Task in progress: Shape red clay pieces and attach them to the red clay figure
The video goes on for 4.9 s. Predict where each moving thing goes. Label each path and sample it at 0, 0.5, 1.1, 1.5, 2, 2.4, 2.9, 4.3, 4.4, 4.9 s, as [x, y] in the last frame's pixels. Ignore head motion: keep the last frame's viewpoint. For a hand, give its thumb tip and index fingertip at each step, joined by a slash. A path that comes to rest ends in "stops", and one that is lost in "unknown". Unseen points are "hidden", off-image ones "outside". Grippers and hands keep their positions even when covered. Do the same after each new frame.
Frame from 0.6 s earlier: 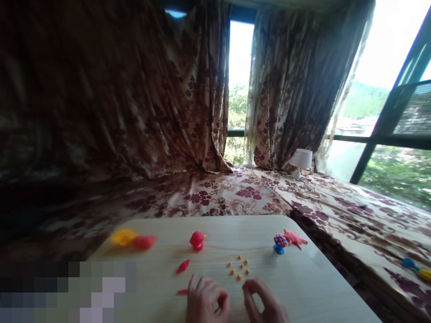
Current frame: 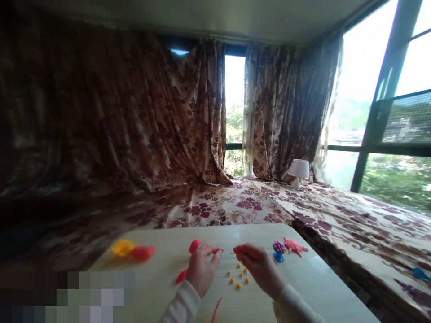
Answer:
short red clay stalk: [218, 250] [216, 255] [220, 263] [224, 268] stops
left hand: [220, 250]/[224, 253] [223, 255]/[223, 268] [220, 264]/[220, 267] [221, 267]/[222, 270] stops
right hand: [234, 251]/[232, 255] [224, 257]/[218, 259] [242, 262]/[238, 266] [228, 260]/[227, 265] [227, 261]/[225, 264] [225, 264]/[223, 269] [225, 267]/[224, 270] [229, 257]/[225, 264] [228, 257]/[225, 268] [225, 265]/[226, 274]

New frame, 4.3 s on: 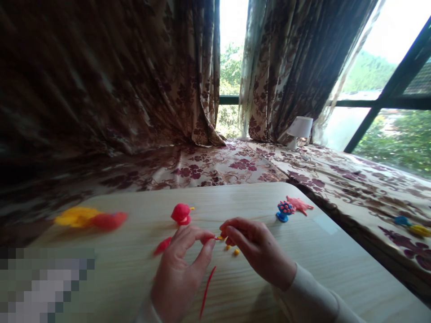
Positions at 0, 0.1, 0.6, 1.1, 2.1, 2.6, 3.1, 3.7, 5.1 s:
left hand: [212, 240]/[215, 242] [213, 240]/[215, 242] [213, 241]/[217, 241] [211, 239]/[215, 239] [213, 241]/[217, 241] [211, 237]/[212, 240] [211, 237]/[213, 240] [214, 241]/[215, 246] [159, 237]/[160, 238]
right hand: [225, 227]/[219, 235] [223, 228]/[218, 240] [219, 238]/[220, 249] [222, 230]/[216, 241] [217, 239]/[213, 249] [218, 238]/[214, 251] [220, 241]/[217, 247] [222, 243]/[218, 250] [218, 234]/[216, 234]

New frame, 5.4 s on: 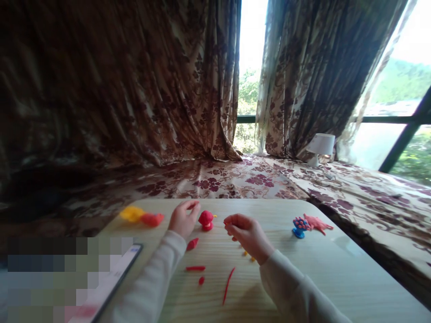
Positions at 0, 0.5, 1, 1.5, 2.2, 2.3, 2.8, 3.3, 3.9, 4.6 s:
short red clay stalk: [225, 225] [214, 220] [216, 219] hidden hidden hidden hidden hidden hidden hidden
left hand: [200, 204]/[200, 203] [208, 214]/[207, 208] [210, 214]/[209, 207] [212, 215]/[211, 207] [215, 216]/[213, 208] [216, 216]/[213, 209] [213, 214]/[210, 207] [216, 217]/[212, 211] [206, 214]/[202, 214] [223, 228]/[227, 226]
right hand: [226, 226]/[224, 226] [213, 215]/[213, 216] [216, 220]/[214, 222] [216, 221]/[217, 220] [217, 218]/[219, 218] [217, 218]/[221, 217] [219, 215]/[220, 216] [218, 213]/[223, 214] [254, 218]/[250, 219] [238, 269]/[231, 270]

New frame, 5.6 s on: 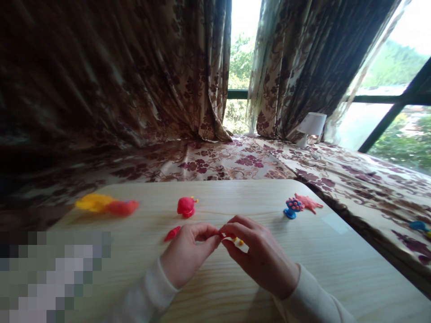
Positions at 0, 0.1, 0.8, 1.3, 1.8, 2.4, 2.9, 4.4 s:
short red clay stalk: hidden hidden [228, 231] [229, 226] [223, 221] [219, 223] [218, 222] [222, 223]
left hand: [225, 237]/[225, 240] [227, 238]/[225, 241] [225, 237]/[221, 242] [206, 236]/[212, 236] [214, 226]/[218, 227] [221, 225]/[221, 228] [223, 224]/[220, 225] [220, 224]/[222, 234]
right hand: [227, 239]/[219, 240] [225, 237]/[220, 241] [233, 231]/[226, 235] [234, 227]/[230, 233] [227, 222]/[222, 225] [224, 226]/[216, 226] [226, 226]/[216, 223] [226, 227]/[220, 227]

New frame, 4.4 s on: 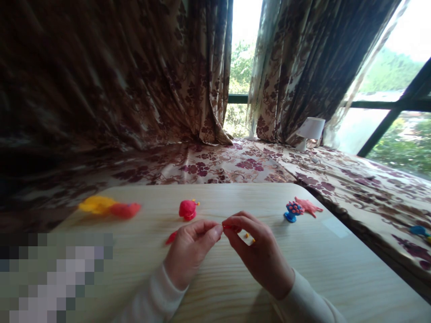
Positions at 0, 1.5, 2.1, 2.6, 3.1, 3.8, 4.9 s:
round red clay figure: [188, 210] [188, 210] [188, 210] [188, 210] [188, 210] [189, 210] [198, 211]
short red clay stalk: [224, 226] [221, 226] [222, 226] [221, 227] [224, 221] [211, 213] [210, 211]
tiny yellow clay ball: hidden [223, 227] hidden hidden hidden hidden [212, 208]
left hand: [222, 227]/[223, 236] [223, 226]/[224, 242] [220, 226]/[225, 239] [221, 227]/[221, 233] [180, 194]/[177, 193] [191, 204]/[187, 198] [198, 209]/[194, 197]
right hand: [227, 230]/[222, 229] [227, 229]/[221, 229] [227, 228]/[222, 228] [225, 231]/[221, 231] [225, 222]/[223, 226] [211, 212]/[210, 220] [206, 212]/[205, 222]

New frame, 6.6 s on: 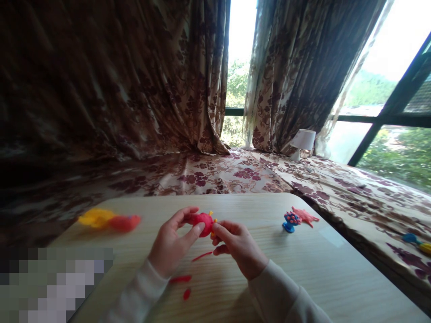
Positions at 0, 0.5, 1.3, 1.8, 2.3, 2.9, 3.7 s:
round red clay figure: [203, 224] [205, 225] [205, 225] [202, 223] [203, 225] [205, 226] [182, 220]
tiny yellow clay ball: [215, 221] [216, 221] [216, 221] [213, 226] [214, 230] [215, 230] hidden
left hand: [202, 222]/[198, 209] [203, 222]/[198, 211] [202, 221]/[198, 210] [200, 218]/[195, 209] [201, 221]/[196, 209] [203, 223]/[198, 211] [183, 213]/[177, 217]
right hand: [209, 224]/[209, 234] [211, 224]/[211, 236] [210, 224]/[209, 232] [207, 229]/[209, 229] [217, 217]/[212, 216] [214, 220]/[209, 228] [239, 222]/[233, 225]

